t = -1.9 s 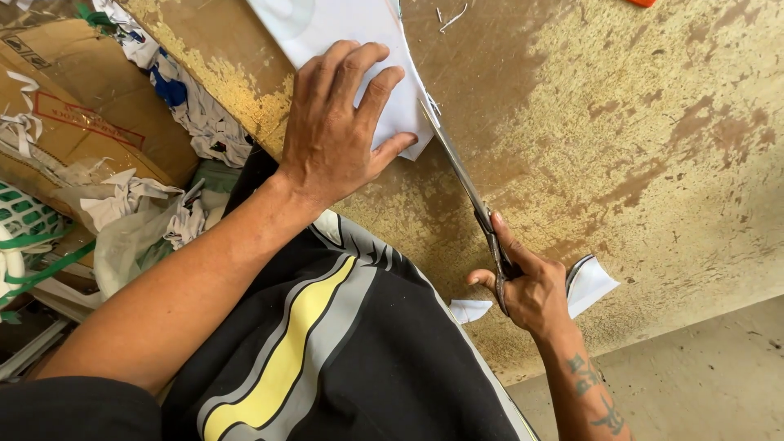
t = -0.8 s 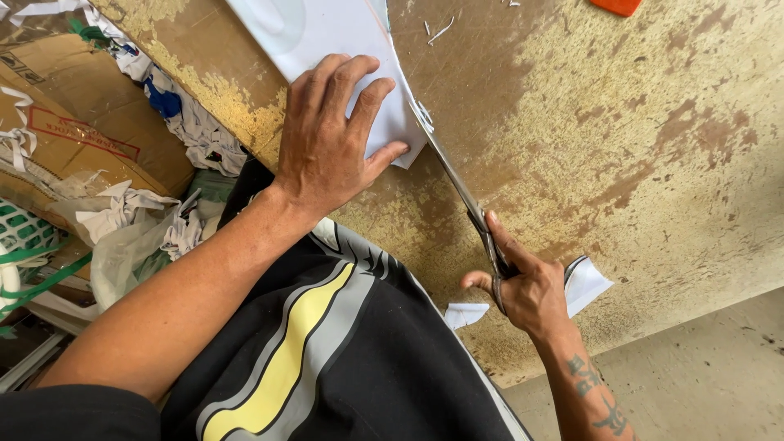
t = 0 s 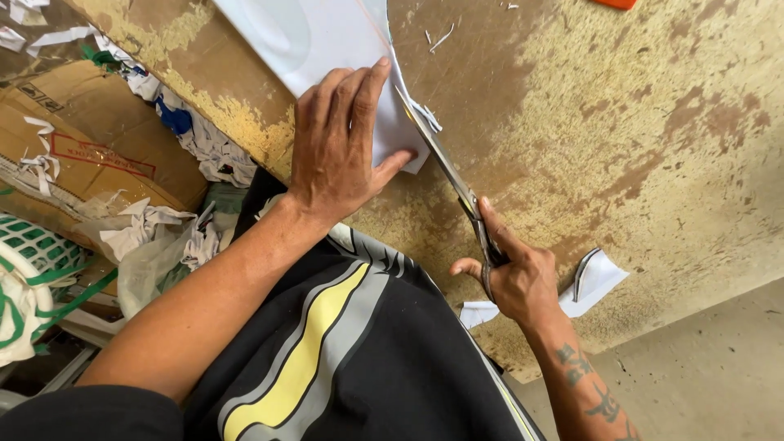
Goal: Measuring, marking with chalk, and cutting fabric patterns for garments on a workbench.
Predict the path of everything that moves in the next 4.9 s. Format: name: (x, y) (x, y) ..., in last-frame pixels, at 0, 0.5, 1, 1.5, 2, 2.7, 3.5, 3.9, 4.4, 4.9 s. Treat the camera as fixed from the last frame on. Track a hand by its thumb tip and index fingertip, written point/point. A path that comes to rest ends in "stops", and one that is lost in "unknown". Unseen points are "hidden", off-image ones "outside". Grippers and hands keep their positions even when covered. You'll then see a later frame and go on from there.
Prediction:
large metal tailor's scissors: (470, 206) (460, 203) (445, 204) (428, 196) (406, 191) (390, 177) (544, 245) (549, 252) stops
white floral jersey back panel with number 10: (318, 39) (298, 13) outside outside outside outside outside outside outside outside
left hand: (417, 155)/(380, 67) (414, 157)/(377, 66) (370, 86)/(373, 1) (371, 94)/outside (371, 94)/outside (356, 58)/outside (371, 115)/(399, 98) outside outside outside
right hand: (453, 272)/(484, 205) (436, 271)/(474, 205) (417, 270)/(460, 206) (390, 262)/(440, 202) (362, 256)/(421, 197) (337, 236)/(402, 186) (471, 260)/(543, 255) (428, 210)/(471, 198) (410, 156)/(502, 150) (435, 159)/(515, 189)

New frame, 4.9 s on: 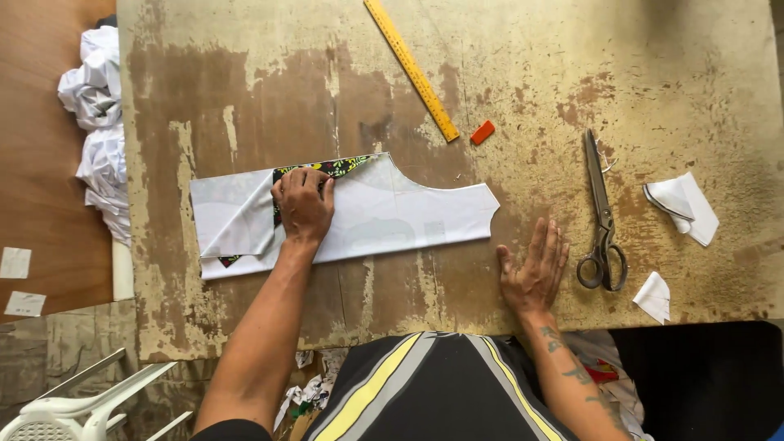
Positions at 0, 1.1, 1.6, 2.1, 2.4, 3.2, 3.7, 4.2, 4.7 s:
white floral jersey back panel with number 10: (343, 218) (409, 236) (497, 142) outside stops
white floral jersey front panel with green logo: hidden hidden hidden (393, 263) (375, 174) (350, 210) (331, 271) (347, 268) (345, 269)
right hand: (495, 247)/(541, 216) (471, 285)/(480, 262) (521, 91)/(534, 73) (426, 263)/(416, 250) (505, 178)/(502, 170) (440, 251)/(446, 223) (458, 262)/(469, 258) (478, 249)/(494, 247) (480, 255)/(487, 259)

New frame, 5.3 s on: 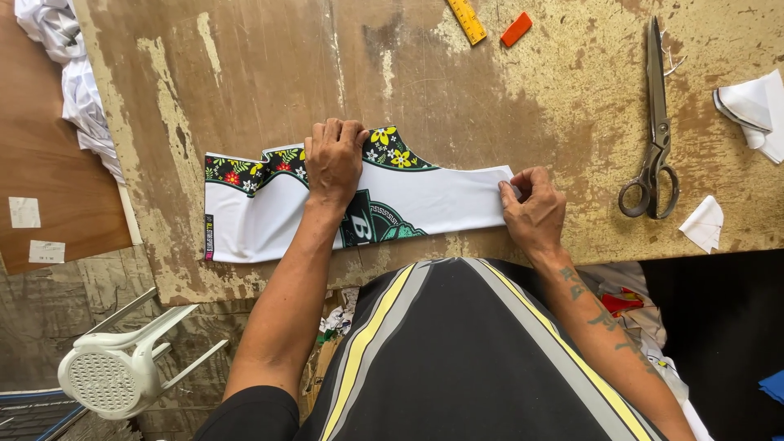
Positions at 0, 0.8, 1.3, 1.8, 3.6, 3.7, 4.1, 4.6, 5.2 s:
white floral jersey front panel with green logo: (355, 200) (353, 201) (355, 179) (362, 167) stops
yellow ruler: (466, 20) (466, 20) (466, 20) outside hidden (528, 120) (446, 138) (411, 187) (435, 192)
orange tailor's chalk: (516, 29) (516, 29) (516, 29) (516, 29) (516, 29) (516, 29) (516, 29) (547, 64) (569, 195)
left hand: (365, 130)/(360, 133) (397, 181)/(389, 154) (413, 160)/(399, 127) (348, 237)/(340, 223) unknown
right hand: (503, 184)/(516, 185) (509, 230)/(510, 215) (511, 208)/(525, 187) (463, 18)/outside unknown

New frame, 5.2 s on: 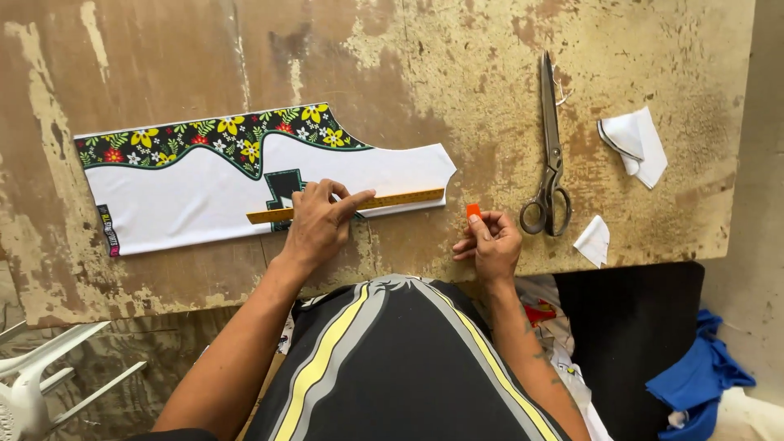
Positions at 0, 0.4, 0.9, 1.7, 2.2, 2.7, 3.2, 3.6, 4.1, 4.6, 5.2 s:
yellow ruler: (347, 206) (350, 208) (353, 208) (354, 208) (355, 208) (267, 134) stops
orange tailor's chalk: (473, 212) (471, 214) (397, 218) (385, 219) (390, 238) (397, 255) (406, 217) (393, 197) (385, 194) (389, 194) (382, 193)
left hand: (350, 207)/(374, 193) (353, 210)/(374, 196) (350, 199)/(379, 191) (358, 200)/(379, 193) (358, 202)/(379, 191) (262, 138)/(269, 102) (362, 198)/(367, 194) (361, 210)/(370, 206) stops
right hand: (474, 215)/(477, 218) (475, 216)/(476, 220) (394, 225)/(403, 224) (385, 226)/(393, 226) (382, 252)/(392, 251) (397, 255)/(397, 253) (408, 220)/(413, 222) (394, 203)/(402, 211) (389, 199)/(394, 207) (392, 199)/(399, 208) (385, 197)/(391, 206)

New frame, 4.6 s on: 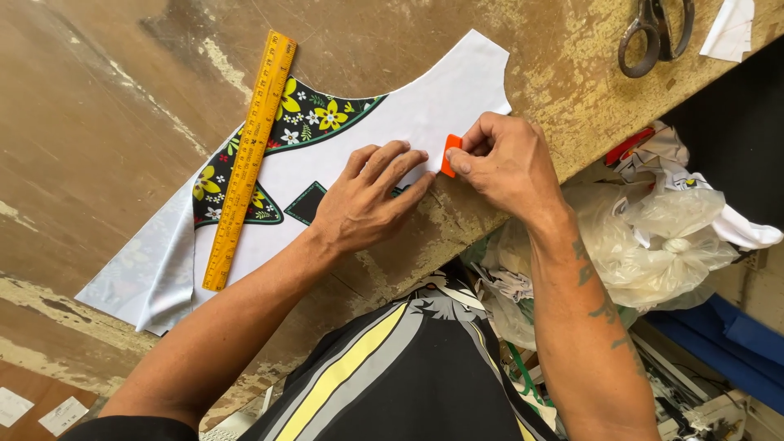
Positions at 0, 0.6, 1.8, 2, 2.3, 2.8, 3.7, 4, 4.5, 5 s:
large metal tailor's scissors: (650, 22) (650, 22) (650, 22) (650, 22) (650, 22) outside (537, 292) (535, 275) (533, 266) (532, 263)
white floral jersey front panel with green logo: (309, 184) (309, 184) (309, 184) (309, 184) (309, 184) (328, 170) (361, 195) (366, 193) (366, 192) (368, 187)
yellow ruler: (250, 160) (250, 160) (250, 160) (250, 160) (250, 160) (264, 139) (291, 229) (284, 228) stops
orange tailor's chalk: (451, 156) (440, 159) (459, 111) (489, 71) (552, 71) stops
left hand: (415, 188)/(429, 176) (415, 185)/(430, 176) (418, 184)/(429, 174) (413, 178)/(433, 169) (420, 170)/(441, 158) (340, 260)/(335, 238) (433, 225)/(437, 189) (434, 224)/(440, 193) (436, 222)/(440, 190) (436, 220)/(438, 185)
right hand: (449, 151)/(463, 155) (438, 152)/(451, 158) (463, 106)/(476, 115) (496, 65)/(499, 70) (561, 73)/(557, 88) (650, 58)/(683, 1) (533, 338)/(523, 279) (522, 315)/(516, 259) (513, 300)/(513, 249) (509, 299)/(514, 248)

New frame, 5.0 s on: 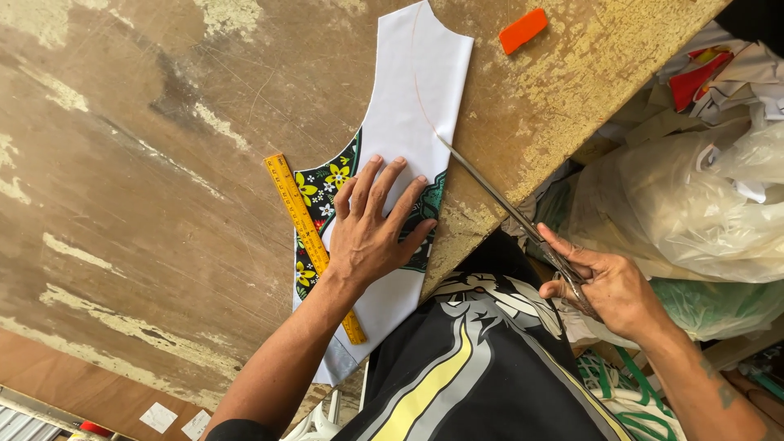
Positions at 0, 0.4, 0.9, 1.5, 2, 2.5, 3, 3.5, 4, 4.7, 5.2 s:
large metal tailor's scissors: (543, 244) (527, 238) (502, 229) (464, 228) (440, 225) (430, 212) (419, 197) (415, 191) (405, 180) (392, 174) (386, 165)
left hand: (434, 215)/(423, 181) (434, 215)/(422, 179) (385, 106)/(375, 38) (394, 106)/(393, 8) (393, 102)/(386, 4) (382, 83)/(381, 2) (372, 68)/outside (380, 77)/(375, 2) (381, 75)/(375, 7) (377, 66)/(375, 6) (377, 65)/(375, 7)
right hand: (544, 289)/(544, 231) (529, 285)/(528, 227) (509, 287)/(511, 229) (456, 289)/(480, 234) (419, 280)/(456, 227) (411, 270)/(444, 224) (379, 262)/(434, 210) (373, 253)/(431, 200) (364, 237)/(422, 191) (347, 221)/(409, 180) (340, 207)/(403, 171)

